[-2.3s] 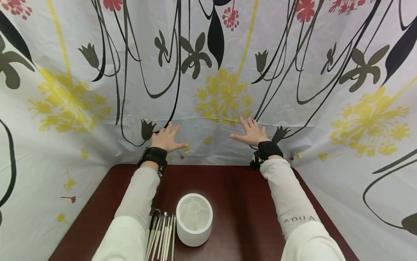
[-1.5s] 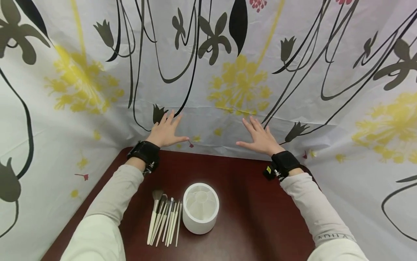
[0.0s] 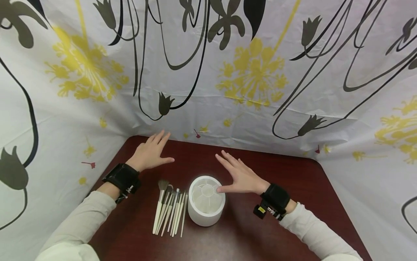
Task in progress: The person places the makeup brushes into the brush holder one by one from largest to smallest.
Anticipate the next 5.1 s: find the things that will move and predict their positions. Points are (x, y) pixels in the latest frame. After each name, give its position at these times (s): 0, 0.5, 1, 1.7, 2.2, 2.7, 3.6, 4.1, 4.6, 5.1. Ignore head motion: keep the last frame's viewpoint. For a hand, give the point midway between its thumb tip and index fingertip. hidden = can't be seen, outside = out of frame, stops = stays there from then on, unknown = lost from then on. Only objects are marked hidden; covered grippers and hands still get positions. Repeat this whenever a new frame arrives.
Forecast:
large fluffy dark powder brush: (159, 204) (159, 204) (159, 204) (159, 204) (159, 204) (159, 204) (159, 203) (155, 202) (159, 191) (169, 180)
left hand: (173, 147) (168, 160) (165, 172) (161, 184) (162, 190) (163, 194) (163, 195) (161, 197) (163, 185) (170, 175)
right hand: (220, 173) (215, 186) (212, 193) (210, 196) stops

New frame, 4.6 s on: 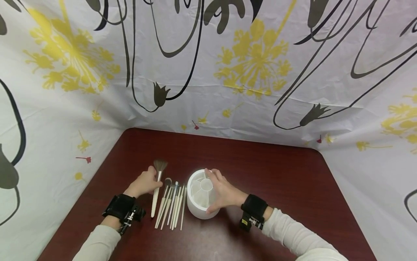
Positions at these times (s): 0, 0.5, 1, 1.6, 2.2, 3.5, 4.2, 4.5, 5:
large fluffy dark powder brush: (157, 186) (166, 175) (179, 165) (189, 161) (191, 166) (196, 176) (197, 181) stops
left hand: (160, 181) (167, 171) (179, 161) (188, 158) (192, 165) (196, 177) (197, 182) stops

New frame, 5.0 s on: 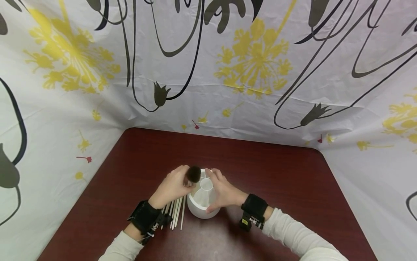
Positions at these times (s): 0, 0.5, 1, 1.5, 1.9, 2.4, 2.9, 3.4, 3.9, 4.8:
large fluffy dark powder brush: (194, 181) (199, 173) stops
medium tan-tipped makeup brush: (162, 202) (162, 202) (162, 202) (162, 202) (162, 202) (162, 202) (162, 202) (162, 202) (162, 201) (160, 193)
left hand: (194, 182) (183, 172) (170, 171) (166, 176) (165, 179) (165, 184) (164, 189) (165, 194) (167, 194) (164, 187)

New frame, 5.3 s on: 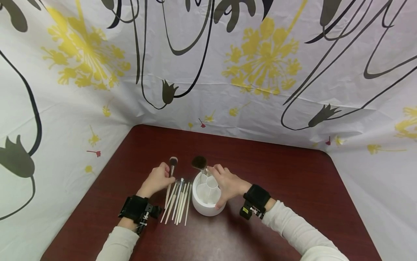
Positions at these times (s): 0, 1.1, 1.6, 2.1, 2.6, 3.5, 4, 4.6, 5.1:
medium tan-tipped makeup brush: (170, 182) (181, 173) (185, 170) (188, 169) (192, 173) (192, 177) (193, 178) stops
left hand: (172, 176) (183, 164) (187, 159) (189, 158) (193, 164) (194, 172) (196, 175) (197, 178) (198, 179)

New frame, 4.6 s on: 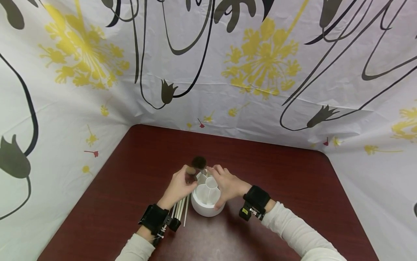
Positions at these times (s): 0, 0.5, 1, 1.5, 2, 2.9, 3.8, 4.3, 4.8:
medium tan-tipped makeup brush: (196, 181) (196, 181) (193, 184) (201, 170) stops
left hand: (197, 178) (198, 180) (193, 181) (180, 178) (176, 185) (176, 189) stops

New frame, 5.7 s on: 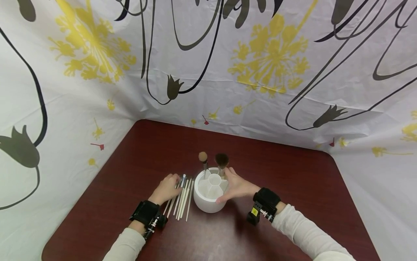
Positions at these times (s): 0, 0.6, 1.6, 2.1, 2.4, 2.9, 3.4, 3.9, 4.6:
slim dark-tipped makeup brush: (174, 196) (174, 196) (175, 196) (175, 194) (176, 189) (181, 179) (186, 170) (192, 166) (200, 163)
left hand: (182, 187) (183, 187) (181, 186) (181, 183) (182, 177) (184, 167) (188, 162) (192, 157) (198, 154)

